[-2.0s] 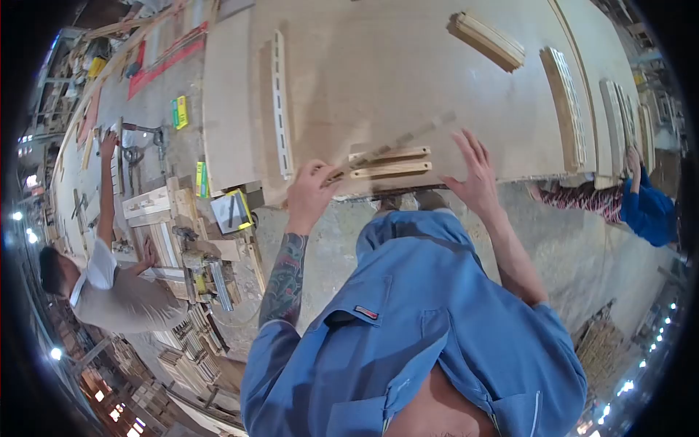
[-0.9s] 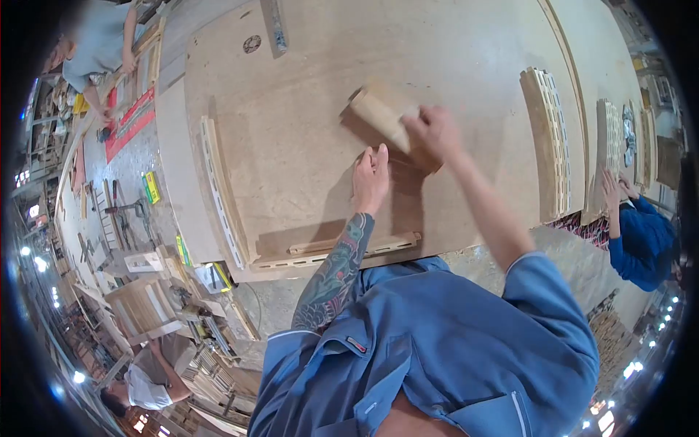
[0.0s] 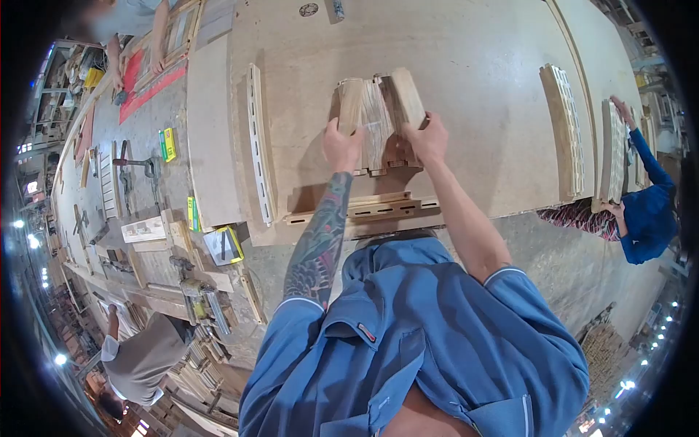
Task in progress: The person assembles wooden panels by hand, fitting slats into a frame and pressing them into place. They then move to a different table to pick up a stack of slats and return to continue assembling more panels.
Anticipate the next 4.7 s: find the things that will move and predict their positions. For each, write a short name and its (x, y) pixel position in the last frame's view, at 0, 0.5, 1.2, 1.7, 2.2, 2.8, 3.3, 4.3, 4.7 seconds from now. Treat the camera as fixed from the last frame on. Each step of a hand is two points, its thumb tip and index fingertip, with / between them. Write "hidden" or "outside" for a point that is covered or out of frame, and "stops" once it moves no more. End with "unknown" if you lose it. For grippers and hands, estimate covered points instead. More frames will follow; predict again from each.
brown wooden slat: hidden (352, 127) (354, 152) (300, 202) (278, 222) (287, 234) hidden hidden hidden
pale wooden slat: hidden (298, 162) (298, 162) (298, 162) (298, 162) (298, 162) (316, 130) hidden hidden
tan wooden slat: (349, 111) (298, 119) (306, 113) stops
tan wooden slat: (408, 104) (449, 105) (440, 116) stops
left hand: (357, 127)/(338, 120) (307, 134)/(287, 134) (359, 103)/(348, 90) (306, 186)/(311, 173) (264, 226)/(267, 214) (270, 248)/(268, 242) (214, 248)/(214, 221) (268, 216)/(278, 189) (323, 217)/(303, 196)
right hand: (410, 124)/(425, 118) (446, 118)/(462, 120) (462, 165)/(466, 156) (307, 219)/(309, 200) (290, 229)/(287, 217) (299, 233)/(285, 224) (320, 152)/(343, 139) (320, 225)/(316, 215) (331, 194)/(330, 181)

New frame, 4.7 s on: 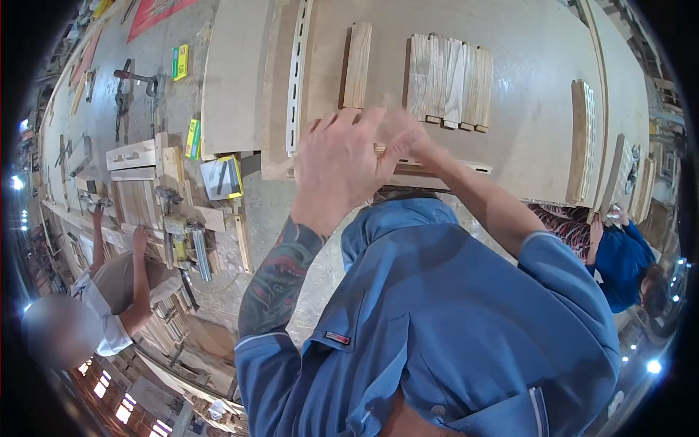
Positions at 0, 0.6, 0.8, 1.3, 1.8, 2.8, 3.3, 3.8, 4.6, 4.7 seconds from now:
tan wooden slat: (358, 66) (420, 118) (412, 130) hidden hidden hidden hidden hidden hidden hidden
grained wooden slat: (418, 76) (418, 76) (418, 76) (418, 76) (386, 95) hidden hidden hidden hidden hidden
dark grained wooden slat: (436, 78) (436, 78) (436, 78) (436, 78) (436, 78) (436, 78) (398, 99) (478, 145) hidden hidden
golden wooden slat: (469, 86) (469, 86) (469, 86) (469, 86) (469, 86) (469, 86) (469, 86) (469, 86) (468, 76) (450, 77)
left hand: (409, 137)/(376, 114) (403, 128)/(369, 114) (401, 127)/(368, 116) (441, 146)/(403, 127) (452, 148)/(409, 123) (480, 152)/(447, 142) (481, 151)/(455, 138) (486, 147)/(453, 131) (515, 155)/(482, 131) (513, 154)/(481, 131)
right hand: (370, 134)/(369, 122) (389, 138)/(388, 125) (390, 158)/(388, 145) (387, 170)/(382, 157) (385, 109)/(394, 84) (412, 173)/(407, 159) (402, 112)/(405, 94) (444, 159)/(442, 147) (452, 115)/(464, 94) (435, 120)/(445, 95)

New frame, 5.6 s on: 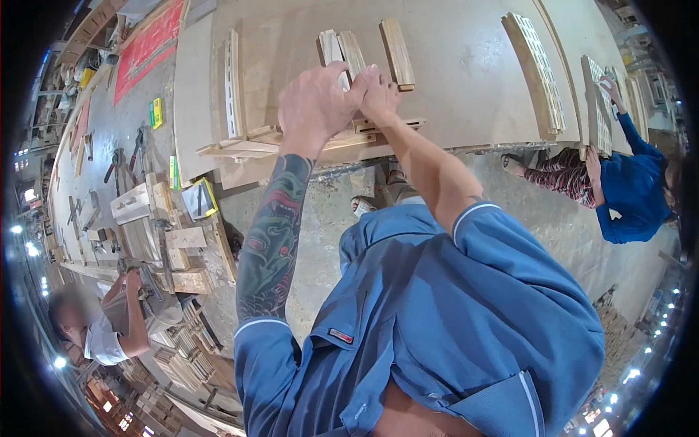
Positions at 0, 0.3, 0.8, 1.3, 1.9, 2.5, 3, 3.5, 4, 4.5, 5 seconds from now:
whitish wooden slat: (332, 55) (332, 55) (332, 55) (332, 55) (317, 86) (406, 103) (410, 104) (409, 79) (421, 82) (445, 84) (427, 93)
golden wooden slat: (354, 57) (362, 62) (403, 89) (371, 109) hidden hidden hidden hidden hidden hidden hidden
left hand: (377, 74)/(341, 76) (371, 70)/(340, 82) (371, 69)/(341, 70) (381, 64)/(357, 66) (396, 69)/(366, 71) (397, 70)/(365, 70) (391, 68)/(362, 70) (383, 57)/(366, 64) (390, 58)/(373, 76) (398, 70)/(373, 69) (399, 70)/(372, 68)
right hand: (365, 95)/(374, 78) (375, 93)/(387, 82) (372, 111)/(375, 101) (375, 131)/(367, 122) (351, 103)/(352, 96) (399, 125)/(396, 115) (396, 122)/(393, 118) (395, 105)/(391, 102) (410, 92)/(405, 80) (412, 94)/(415, 92) (414, 106)/(412, 99)

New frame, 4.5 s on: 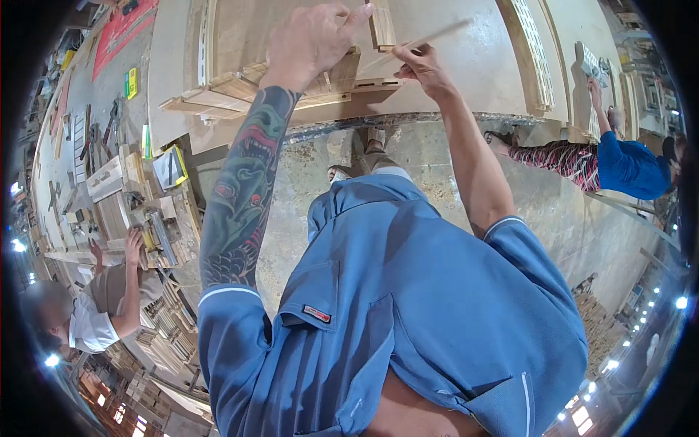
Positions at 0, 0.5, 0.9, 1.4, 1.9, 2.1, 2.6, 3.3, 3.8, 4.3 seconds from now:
long slotted wooden rail: (325, 91) (325, 91) (325, 91) hidden hidden hidden hidden (267, 57) (177, 23) outside
brown wooden slat: (197, 95) (197, 95) hidden hidden hidden hidden hidden (190, 137) (165, 94) (162, 33)
pale wooden slat: (212, 98) (212, 98) hidden hidden hidden hidden hidden (209, 132) (177, 80) (170, 23)
tan wooden slat: (232, 92) (232, 92) hidden hidden hidden hidden hidden (227, 123) (186, 65) (180, 11)
grained wooden slat: hidden hidden hidden hidden hidden hidden hidden (251, 114) (197, 48) outside
dark grained wooden slat: hidden hidden hidden hidden hidden hidden hidden (283, 108) (208, 32) outside
whitish wooden slat: (428, 39) (408, 48) (388, 73) hidden hidden hidden hidden (342, 79) (231, 1) outside
golden wooden slat: hidden hidden hidden hidden hidden hidden hidden (313, 94) (221, 17) outside
tan wooden slat: (382, 22) (382, 22) (382, 22) (382, 22) (427, 23) (446, 25) (407, 62) (378, 76) outside outside
left hand: (374, 12)/(348, 17) (375, 13)/(347, 16) (371, 13)/(351, 16) (461, 32)/(429, 10) (464, 23)/(427, 11) (462, 25)/(429, 10) (463, 21)/(436, 8) (216, 145)/(270, 133) (222, 65)/(238, 65) (231, 23)/(237, 27)
right hand: (392, 49)/(395, 49) (394, 62)/(392, 56) (380, 83)/(379, 76) (383, 65)/(379, 54) (392, 31)/(395, 26) (420, 48)/(419, 47) (398, 82)/(394, 74) (363, 35)/(348, 22) (414, 68)/(420, 51) (404, 73)/(419, 51)

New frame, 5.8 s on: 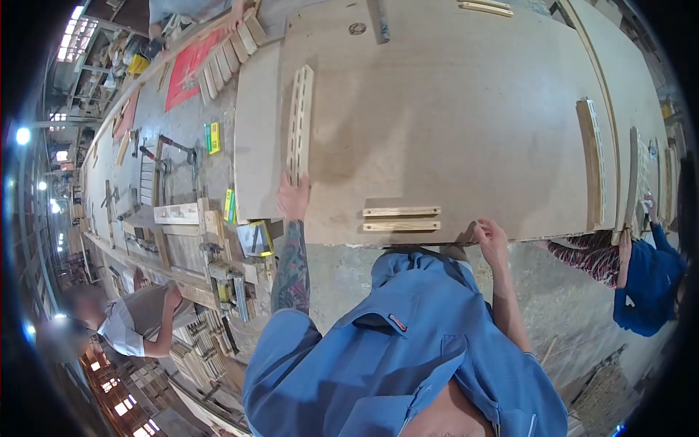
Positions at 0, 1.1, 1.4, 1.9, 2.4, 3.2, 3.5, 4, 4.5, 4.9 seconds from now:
left hand: (306, 175)/(286, 173) (383, 232)/(386, 209) (474, 349)/(489, 342) (462, 357)/(467, 355) outside outside outside outside outside outside
right hand: (480, 229)/(482, 221) (422, 353)/(423, 351) (374, 374)/(375, 370) (327, 382)/(326, 377) (328, 401)/(329, 399) outside outside outside outside outside

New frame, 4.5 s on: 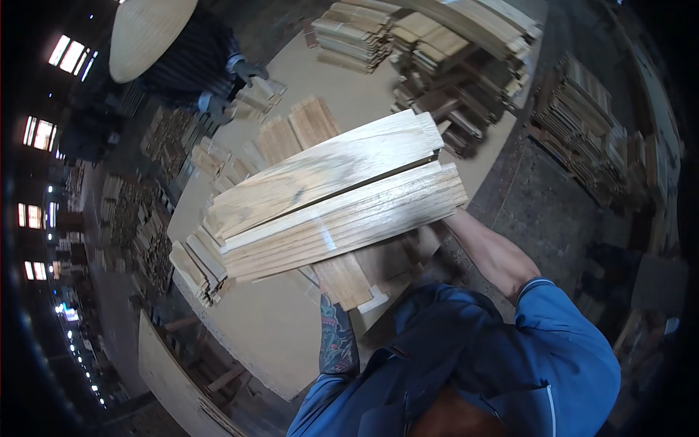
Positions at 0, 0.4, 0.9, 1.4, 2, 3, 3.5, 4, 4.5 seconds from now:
crisscrossed stack of wooden slats: (339, 202) (354, 216) (510, 297) (540, 400) outside outside outside outside outside
left hand: (327, 261)/(327, 256) (416, 239)/(416, 233) (534, 390)/(535, 386) outside/(549, 435) outside outside outside outside outside
right hand: (388, 158)/(376, 155) (491, 221)/(479, 208) (544, 387)/(551, 376) outside outside outside outside unknown

